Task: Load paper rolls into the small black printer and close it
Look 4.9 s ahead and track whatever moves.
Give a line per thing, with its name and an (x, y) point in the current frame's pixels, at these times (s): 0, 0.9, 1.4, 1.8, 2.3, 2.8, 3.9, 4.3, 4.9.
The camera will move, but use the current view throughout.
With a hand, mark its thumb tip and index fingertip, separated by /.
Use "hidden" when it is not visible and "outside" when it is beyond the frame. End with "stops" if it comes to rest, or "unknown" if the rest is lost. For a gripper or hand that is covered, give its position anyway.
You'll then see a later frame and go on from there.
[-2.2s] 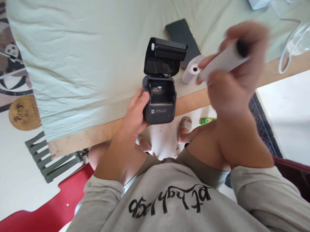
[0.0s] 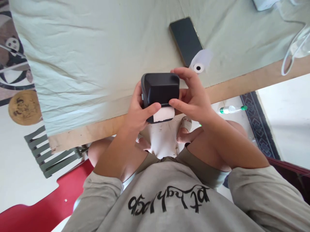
thin paper roll with wide black core: (164, 113) (164, 111) (162, 108) (160, 94) (173, 93) hidden (222, 57) stops
thick paper roll with narrow core: (197, 67) (197, 67) (197, 67) (197, 67) (197, 67) (197, 67) (189, 71) (193, 74) (198, 81)
left hand: (158, 104)/(151, 82) (141, 86)/(154, 87) (141, 84)/(155, 88) (149, 87)/(156, 86) stops
right hand: (170, 102)/(171, 74) (169, 100)/(167, 70) (169, 98)/(177, 69) (166, 85)/(167, 85) (183, 96)/(183, 80) unknown

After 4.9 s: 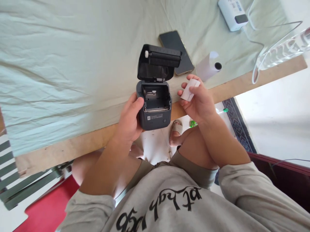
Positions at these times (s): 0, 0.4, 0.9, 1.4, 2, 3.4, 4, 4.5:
thick paper roll with narrow core: (190, 90) (167, 96) (162, 96) (157, 107) (161, 117) (161, 116) (161, 105) (172, 107)
left hand: (142, 94)/(149, 92) (153, 97)/(151, 93) (154, 100)/(151, 94) (155, 105)/(150, 95) (158, 117)/(150, 92) (143, 95)/(151, 92) (148, 97)/(152, 91) (148, 98)/(152, 94)
right hand: (189, 84)/(188, 77) (164, 103)/(164, 84) (165, 99)/(164, 96) (161, 117)/(163, 114) (179, 88)/(172, 74) (165, 112)/(170, 89) (159, 97)/(161, 99) (173, 106)/(170, 91)

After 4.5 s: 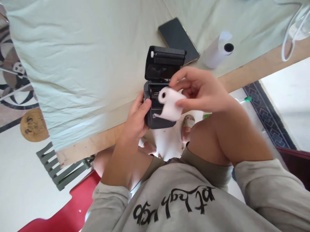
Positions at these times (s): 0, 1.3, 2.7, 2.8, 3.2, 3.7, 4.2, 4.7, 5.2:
thin paper roll with wide black core: (218, 52) (217, 50) (195, 73) (179, 85) (167, 90) (163, 97) (164, 98) (164, 104) (163, 120)
thick paper roll with narrow core: (171, 102) (190, 73) stops
left hand: (149, 96)/(154, 91) (148, 94)/(153, 91) (148, 95)/(153, 92) (148, 95)/(153, 91) (151, 95)/(153, 91) (150, 96)/(153, 92) (150, 95)/(154, 91) (161, 119)/(150, 87) (153, 106)/(149, 89)
right hand: (174, 101)/(170, 86) (207, 61)/(220, 40) (187, 85)/(193, 51) (178, 94)/(174, 68) (170, 95)/(161, 91) (167, 101)/(164, 103) (170, 99)/(168, 103) (183, 93)/(184, 61) (163, 108)/(160, 82)

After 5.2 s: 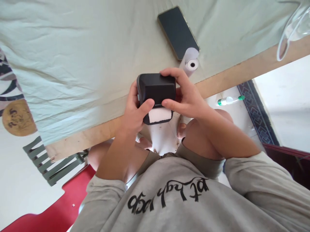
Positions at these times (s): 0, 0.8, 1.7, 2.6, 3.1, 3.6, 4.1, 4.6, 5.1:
thin paper roll with wide black core: (160, 115) (157, 112) (160, 95) (249, 31) (220, 49) (219, 53) stops
thick paper roll with narrow core: (189, 66) (189, 66) (189, 66) (189, 66) (189, 66) (189, 68) (195, 69) (194, 75) (185, 74)
left hand: (150, 99)/(147, 82) (135, 83)/(147, 83) (146, 91)/(148, 79) (146, 89)/(147, 78) (146, 89)/(148, 81) (147, 88)/(149, 80) (147, 89)/(149, 80) (148, 88)/(151, 80) (151, 92)/(148, 79)
right hand: (161, 102)/(159, 75) (161, 108)/(159, 74) (165, 92)/(163, 92) (241, 36)/(222, 42) (207, 63)/(225, 42) (179, 80)/(183, 57) (193, 69)/(194, 57) (188, 70)/(191, 58) (174, 92)/(176, 53)

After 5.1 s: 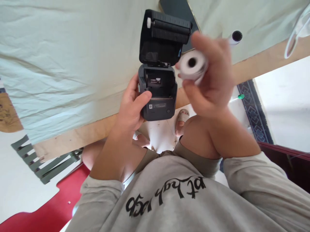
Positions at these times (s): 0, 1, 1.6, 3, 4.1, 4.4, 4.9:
thick paper roll with narrow core: (192, 66) (161, 95) (163, 100) (163, 110) (163, 106) (161, 104) (159, 101)
left hand: (151, 88)/(148, 73) (159, 102)/(151, 75) (162, 103)/(151, 75) (149, 89)/(156, 74) (137, 73)/(153, 74) (136, 72)/(149, 74) (133, 73)/(147, 79)
right hand: (176, 88)/(181, 42) (164, 114)/(164, 102) (192, 66)/(202, 30) (165, 95)/(157, 67) (164, 95)/(159, 61) (160, 88)/(156, 67) (164, 91)/(164, 75)

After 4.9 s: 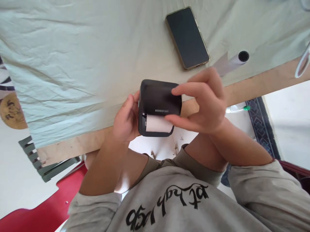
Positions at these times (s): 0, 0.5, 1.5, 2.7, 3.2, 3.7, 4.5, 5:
thin paper roll with wide black core: (232, 63) (232, 63) (232, 63) (272, 61) (206, 83) (163, 98) (160, 111) (160, 130)
thick paper roll with narrow core: (159, 123) (159, 113) (193, 79) stops
left hand: (136, 91)/(149, 96) (145, 98)/(153, 91) (139, 96)/(152, 91) (142, 95)/(152, 93) (144, 95)/(153, 94) (143, 97)/(152, 93) (159, 125)/(152, 94) (153, 120)/(150, 92)
right hand: (165, 112)/(166, 96) (164, 101)/(162, 100) (183, 89)/(190, 72) (272, 57)/outside unknown

